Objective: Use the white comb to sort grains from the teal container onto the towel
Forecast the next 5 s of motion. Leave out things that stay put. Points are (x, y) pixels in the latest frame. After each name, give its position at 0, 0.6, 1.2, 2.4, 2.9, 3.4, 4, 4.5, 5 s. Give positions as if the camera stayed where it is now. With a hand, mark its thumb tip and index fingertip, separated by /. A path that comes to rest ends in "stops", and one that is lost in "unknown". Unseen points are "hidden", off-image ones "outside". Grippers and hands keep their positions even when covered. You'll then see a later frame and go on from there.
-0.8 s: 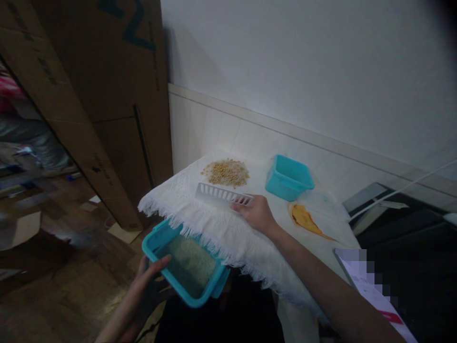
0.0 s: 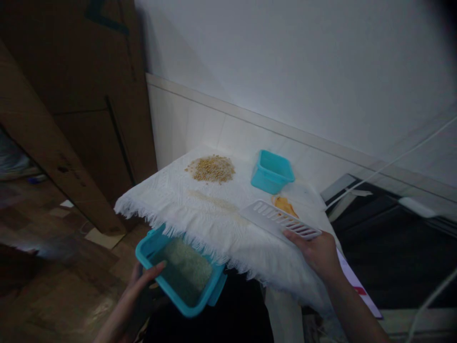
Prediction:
teal container with pale grains: (181, 270) (184, 272) (196, 275) (204, 276) (199, 274) (199, 274) (195, 272) (192, 270) (189, 269)
white slotted plastic comb: (281, 221) (258, 211) (238, 219) (284, 274) (271, 262) (269, 244) (257, 279) (250, 246) (247, 234)
left hand: (173, 267)/(157, 251) (176, 264)/(156, 250) (186, 263)/(169, 252) (192, 261)/(179, 254) (187, 260)/(172, 250) (186, 259)/(172, 250) (183, 258)/(168, 251) (182, 258)/(164, 250) (179, 257)/(163, 250)
right hand: (283, 227)/(285, 228) (260, 218)/(264, 221) (247, 224)/(245, 229) (290, 276)/(276, 277) (280, 265)/(266, 266) (277, 250)/(264, 252) (276, 281)/(256, 275) (260, 250)/(248, 249) (256, 241)/(246, 243)

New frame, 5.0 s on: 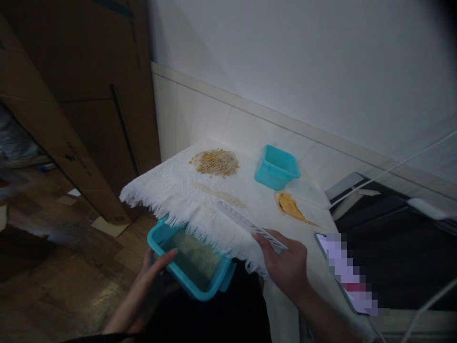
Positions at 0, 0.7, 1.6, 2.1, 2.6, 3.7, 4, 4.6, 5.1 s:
teal container with pale grains: (191, 258) (185, 255) (176, 250) (175, 248) hidden hidden (186, 260) stops
white slotted plastic comb: (250, 227) (241, 223) (226, 216) (223, 216) (205, 223) (284, 210) (278, 204) (241, 185) (218, 175)
left hand: (181, 246)/(166, 239) (174, 244)/(159, 237) (168, 246)/(152, 235) (164, 241)/(151, 234) unknown
right hand: (258, 234)/(248, 235) (248, 229)/(239, 230) (236, 221)/(226, 221) (230, 223)/(219, 222) (216, 226)/(203, 226) (287, 215)/(288, 217) (277, 211)/(280, 212) (244, 196)/(245, 193) (223, 188)/(223, 184)

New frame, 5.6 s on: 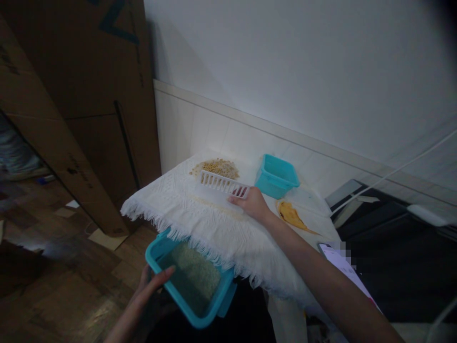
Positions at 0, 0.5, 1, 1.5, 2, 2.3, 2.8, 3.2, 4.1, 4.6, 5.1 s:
teal container with pale grains: (191, 277) (197, 281) (203, 283) (206, 284) (205, 283) (202, 281) (198, 279) (197, 279) (189, 273) (189, 272) (198, 278)
white slotted plastic comb: (223, 189) (252, 207) (252, 219) (286, 256) (274, 288) (281, 246) (273, 260) (260, 273) (239, 214) (231, 221) (276, 250)
left hand: (178, 262)/(164, 255) (185, 262)/(169, 255) (193, 265)/(177, 256) (194, 266)/(180, 257) (194, 266)/(180, 256) (192, 265)/(175, 256) (188, 264)/(172, 252) (186, 263)/(170, 253) (178, 260)/(163, 252) (178, 260)/(163, 252) (186, 261)/(169, 252)
right hand: (227, 200)/(227, 196) (255, 214)/(254, 211) (259, 225)/(258, 231) (288, 263)/(279, 266) (283, 288)/(268, 293) (286, 257)/(277, 261) (278, 267)/(263, 271) (274, 275)/(259, 275) (242, 225)/(238, 226) (238, 233)/(236, 244) (275, 261)/(268, 265)

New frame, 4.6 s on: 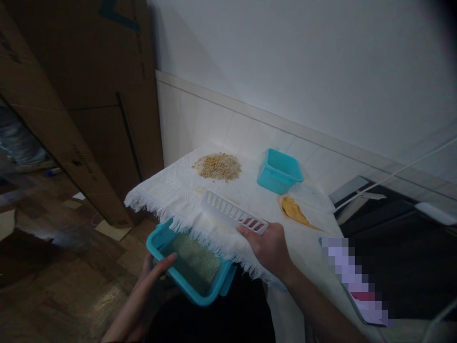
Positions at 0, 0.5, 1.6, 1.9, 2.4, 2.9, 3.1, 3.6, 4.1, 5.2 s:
teal container with pale grains: (191, 262) (199, 268) (194, 263) (191, 263) (187, 262) (186, 261) (189, 262) (190, 264) (191, 263) (198, 265)
white slotted plastic comb: (233, 214) (277, 243) (258, 248) (254, 263) (239, 251) (254, 249) (268, 220) (246, 205) (238, 216) (263, 277)
right hand: (239, 226)/(237, 236) (276, 254)/(268, 258) (265, 256)/(253, 260) (261, 265)/(246, 266) (246, 253)/(234, 255) (258, 248)/(248, 246) (271, 226)/(268, 230) (248, 211)/(250, 213) (244, 224)/(242, 232) (269, 279)/(258, 282)

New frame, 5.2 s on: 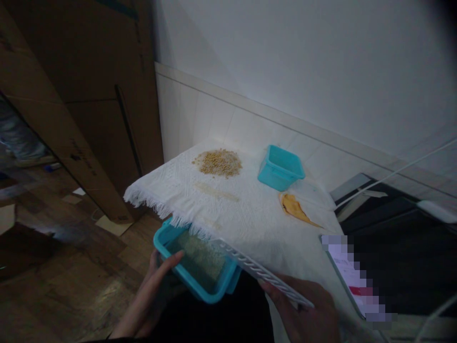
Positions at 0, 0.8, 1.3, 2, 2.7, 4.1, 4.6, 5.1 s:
teal container with pale grains: (198, 260) (191, 257) (187, 255) (181, 252) (177, 251) (170, 248) (171, 249) (177, 252)
white slotted plastic comb: (263, 272) (255, 239) (246, 244) (226, 221) (236, 187) (210, 177) (204, 189) (244, 207)
left hand: (187, 246)/(171, 241) (179, 245)/(166, 236) (174, 242)/(162, 237) (172, 246)/(157, 237) (169, 247)/(153, 237) (162, 244)/(146, 235) (160, 241)/(149, 233) (167, 243)/(152, 237)
right hand: (269, 274)/(257, 277) (260, 251)/(247, 253) (249, 251)/(238, 252) (235, 230)/(226, 230) (238, 197)/(237, 196) (214, 188)/(213, 187) (209, 200)/(209, 206) (246, 215)/(244, 222)

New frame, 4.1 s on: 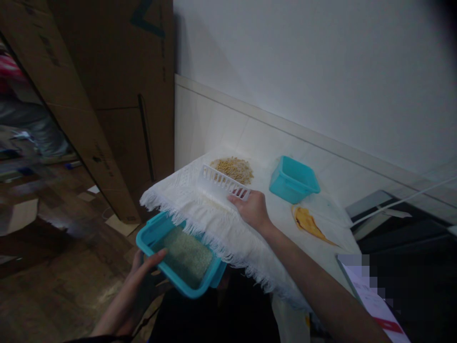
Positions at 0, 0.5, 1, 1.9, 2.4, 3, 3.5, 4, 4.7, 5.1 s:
teal container with pale grains: (181, 254) (182, 255) (188, 259) (187, 257) (185, 256) (180, 253) (181, 252) (179, 249) (173, 245) (172, 244)
white slotted plastic comb: (224, 186) (218, 198) (258, 220) (256, 223) (244, 253) (238, 224) (229, 226) (235, 213) (231, 209) (219, 215)
left hand: (174, 250)/(158, 239) (173, 248)/(160, 237) (179, 250)/(164, 242) (178, 249)/(165, 240) (175, 250)/(162, 241) (170, 246)/(158, 240) (173, 246)/(159, 238) (168, 242)/(156, 236) (162, 238)/(149, 233) (160, 236)/(149, 232)
right hand: (228, 197)/(227, 196) (223, 209)/(223, 215) (261, 228)/(258, 235) (261, 235)/(254, 239) (250, 258)/(240, 260) (246, 233)/(238, 236) (237, 234)/(229, 239) (240, 223)/(236, 226) (235, 220)/(230, 223) (225, 225)/(220, 231)

